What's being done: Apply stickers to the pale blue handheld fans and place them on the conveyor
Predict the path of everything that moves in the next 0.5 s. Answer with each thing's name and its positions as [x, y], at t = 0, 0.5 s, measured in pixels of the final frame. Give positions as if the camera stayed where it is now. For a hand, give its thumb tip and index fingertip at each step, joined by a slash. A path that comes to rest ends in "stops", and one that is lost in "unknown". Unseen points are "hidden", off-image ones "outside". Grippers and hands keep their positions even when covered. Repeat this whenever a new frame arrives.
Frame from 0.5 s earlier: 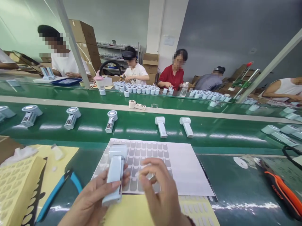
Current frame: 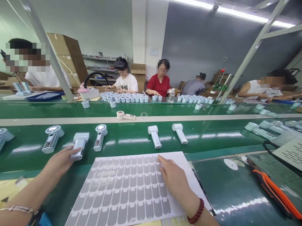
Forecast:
pale blue handheld fan: [79, 145] [82, 138]
left hand: [83, 146]/[79, 146] [106, 135]/[102, 134]
right hand: [163, 167]/[158, 156] [162, 161]/[157, 153]

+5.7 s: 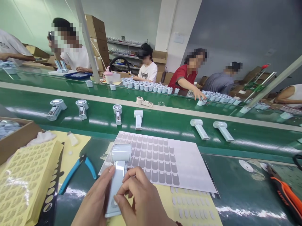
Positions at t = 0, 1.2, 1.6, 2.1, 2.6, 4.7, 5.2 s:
pale blue handheld fan: [118, 178] [130, 120] stops
pale blue handheld fan: [118, 114] [124, 114] [127, 115] [106, 167] [89, 188] hidden [110, 180]
left hand: [113, 168]/[114, 165] [125, 114]/[121, 113] [128, 116]/[128, 117] [109, 161]/[115, 163] [105, 171]/[100, 174] unknown
right hand: [121, 201]/[118, 202] [175, 151]/[170, 143] [173, 150]/[172, 143] unknown

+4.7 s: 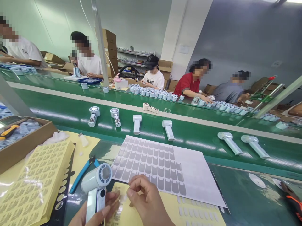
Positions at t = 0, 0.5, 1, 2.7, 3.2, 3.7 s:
pale blue handheld fan: hidden [120, 181] [125, 173] [137, 124] stops
pale blue handheld fan: [115, 117] [115, 117] [115, 117] [122, 120] [115, 142] [101, 187]
right hand: [127, 194]/[128, 196] [124, 205]/[126, 205] [132, 191]/[132, 192] unknown

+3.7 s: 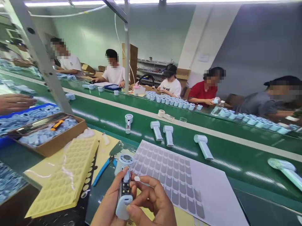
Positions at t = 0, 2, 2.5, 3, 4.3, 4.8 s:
pale blue handheld fan: [125, 185] hidden hidden [133, 187] [133, 131] [135, 120]
right hand: [126, 208]/[138, 181] [140, 204]/[139, 205] [138, 206]/[136, 203] [137, 212]/[141, 212] [202, 188]/[198, 173] unknown

